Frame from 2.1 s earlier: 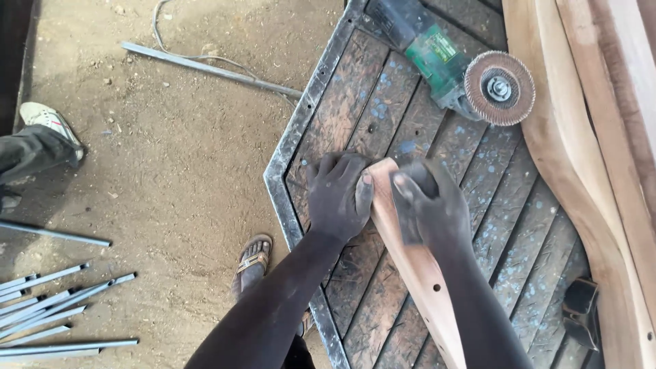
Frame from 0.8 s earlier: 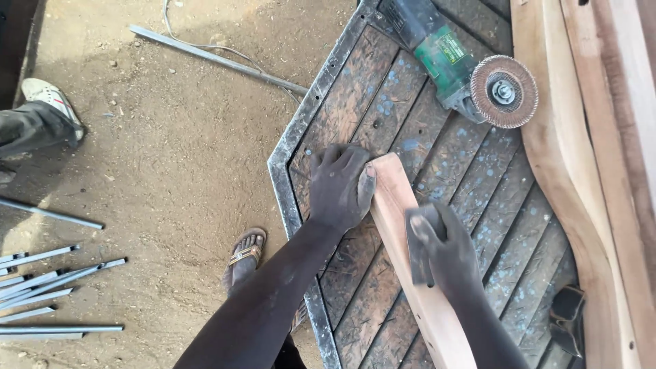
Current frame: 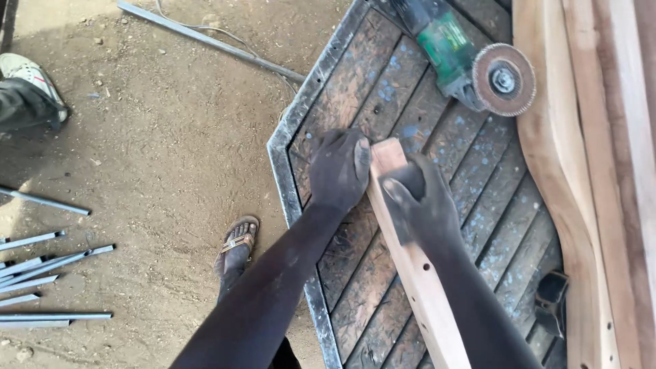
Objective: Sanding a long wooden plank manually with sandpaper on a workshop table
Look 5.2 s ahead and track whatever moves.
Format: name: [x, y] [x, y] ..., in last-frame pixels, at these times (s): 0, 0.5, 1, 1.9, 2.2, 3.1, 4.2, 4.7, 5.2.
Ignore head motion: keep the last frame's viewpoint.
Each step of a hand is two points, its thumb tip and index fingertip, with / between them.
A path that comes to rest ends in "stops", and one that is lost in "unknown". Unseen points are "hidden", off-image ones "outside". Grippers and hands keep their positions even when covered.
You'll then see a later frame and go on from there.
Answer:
long wooden plank with drilled holes: [422, 282] [421, 292] [417, 280] [414, 266] [431, 309] [445, 329] [442, 315] [436, 287] [452, 323]
folded dark sandpaper: [403, 197] [398, 192] [403, 191] [399, 161] [422, 233] [437, 265] [413, 197] [408, 179] [436, 242]
left hand: [364, 142]/[364, 148] [367, 144]/[366, 146] [365, 163]/[367, 145] [368, 156]/[367, 145] [369, 154]/[367, 145] [364, 159]/[361, 151] [362, 159]/[368, 145] [363, 159]/[369, 149] [370, 161]/[368, 151]
right hand: [393, 185]/[407, 157] [382, 179]/[409, 149] [388, 181]/[415, 153] [383, 159]/[414, 134] [409, 224]/[436, 197] [426, 257]/[451, 230] [399, 190]/[426, 157] [387, 176]/[411, 143] [413, 228]/[437, 200]

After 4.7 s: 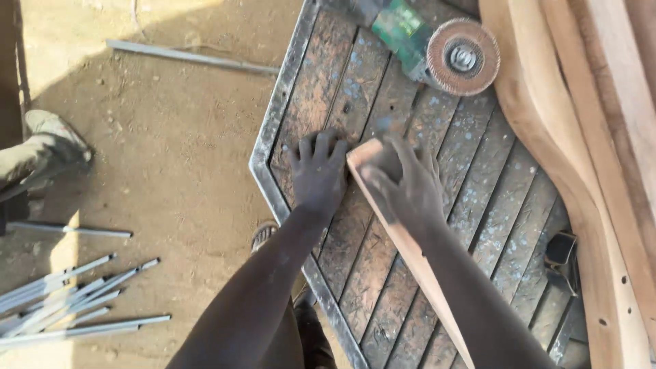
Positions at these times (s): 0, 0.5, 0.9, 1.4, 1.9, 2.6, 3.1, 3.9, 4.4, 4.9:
long wooden plank with drilled holes: [422, 272] [438, 305] [436, 283] [436, 318] [421, 279] [430, 272] [503, 361] [472, 350] outside outside
folded dark sandpaper: [382, 174] [420, 229] [457, 312] [413, 246] [375, 161] [445, 277] [443, 273] outside [504, 367] [438, 270]
left hand: [339, 160]/[343, 151] [345, 163]/[342, 153] [343, 157]/[341, 148] [342, 159]/[343, 152] [346, 157]/[346, 150] [342, 158]/[344, 152] [363, 141]/[362, 134] [383, 129]/[384, 123] [392, 152]/[386, 138] [399, 151]/[395, 149]
right hand: [361, 175]/[382, 138] [396, 219]/[418, 187] [448, 312]/[465, 277] [395, 247]/[418, 209] [363, 158]/[384, 123] [436, 280]/[454, 247] [443, 273]/[453, 247] outside [515, 358]/[515, 334] [440, 245]/[445, 237]

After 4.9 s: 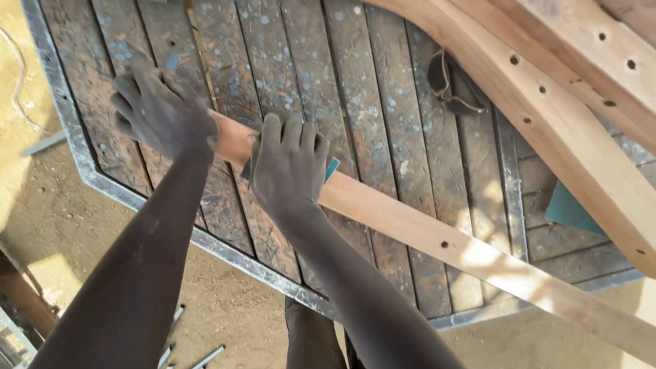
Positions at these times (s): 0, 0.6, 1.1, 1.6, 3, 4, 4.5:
folded dark sandpaper: [287, 166] [370, 204] [510, 262] [340, 163] [335, 175] [539, 267] [370, 201]
right hand: [265, 141]/[273, 130] [364, 185]/[373, 169] [488, 228]/[516, 231] [349, 137]/[362, 114] [325, 162]/[351, 151] [530, 252]/[542, 243] [363, 188]/[373, 178]

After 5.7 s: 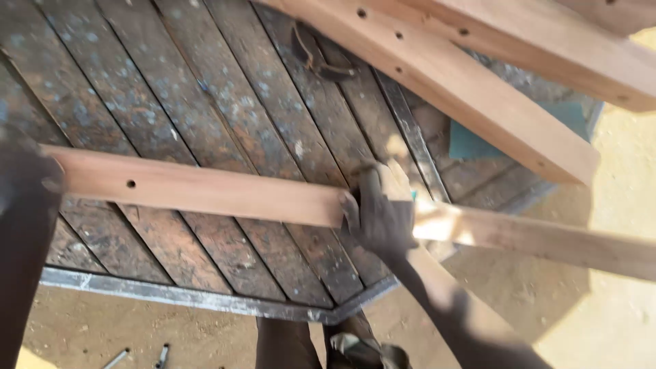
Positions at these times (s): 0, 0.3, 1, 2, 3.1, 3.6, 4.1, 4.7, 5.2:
long wooden plank with drilled holes: [342, 203] [341, 203] [340, 200] [334, 203] [333, 200] [317, 209] [230, 199] [104, 220] [294, 205]
folded dark sandpaper: [364, 205] [461, 214] [393, 204] [223, 181] [386, 197] [178, 184] [315, 208] [78, 195] [228, 192]
right hand: [345, 199]/[357, 185] [442, 186]/[449, 187] [407, 181]/[407, 193] [189, 146]/[214, 146] [368, 179]/[374, 175] [135, 159]/[168, 148] [295, 191]/[311, 174] [46, 165]/[56, 139] [205, 172]/[223, 149]

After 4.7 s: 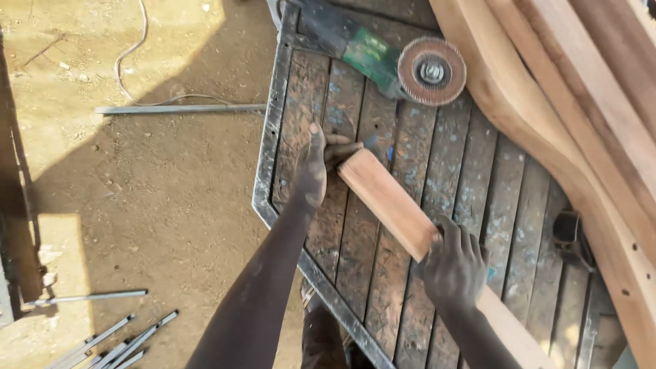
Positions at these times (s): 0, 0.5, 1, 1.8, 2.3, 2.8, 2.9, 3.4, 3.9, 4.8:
long wooden plank with drilled holes: [497, 318] outside [490, 287] [501, 295] [501, 312] [505, 350] [472, 320] [465, 308] [381, 260] [410, 276]
folded dark sandpaper: [435, 261] [507, 318] [496, 308] [502, 319] [508, 328] [454, 315] [428, 290] [429, 284] [436, 295] [457, 300]
left hand: [317, 126]/[352, 137] [359, 149]/[350, 144] [357, 166]/[363, 137] [355, 163]/[371, 146] [399, 190]/[398, 148] [345, 268]/[376, 248] [320, 238]/[337, 217] [309, 154]/[292, 172] [311, 161]/[300, 166] [347, 188]/[333, 200]
right hand: [436, 234]/[440, 216] [504, 296]/[510, 282] [514, 287]/[509, 288] [508, 298]/[503, 294] [524, 306]/[523, 320] [460, 290]/[456, 296] [430, 264]/[429, 267] [439, 267]/[436, 265] [450, 267]/[444, 271] [471, 271]/[471, 279]

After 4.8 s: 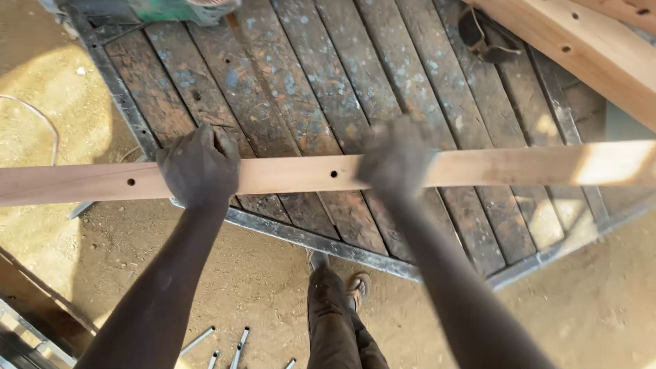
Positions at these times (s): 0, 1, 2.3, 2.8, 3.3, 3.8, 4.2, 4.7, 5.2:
folded dark sandpaper: [379, 166] [395, 165] [341, 166] [447, 156] [606, 154] [600, 160] [462, 161] [470, 154] [481, 152]
left hand: [213, 135]/[211, 154] [212, 135]/[211, 153] [206, 139]/[204, 143] [207, 141]/[201, 142] [199, 141]/[194, 143] [206, 142]/[202, 145] [207, 138]/[202, 146] [209, 138]/[205, 140] [208, 139]/[203, 138]
right hand: [373, 132]/[381, 140] [391, 136]/[402, 140] [338, 129]/[355, 135] [472, 143]/[470, 142] [598, 128]/[601, 134] [589, 124]/[609, 143] [465, 128]/[481, 128] [466, 128]/[482, 131] [473, 143]/[483, 139]

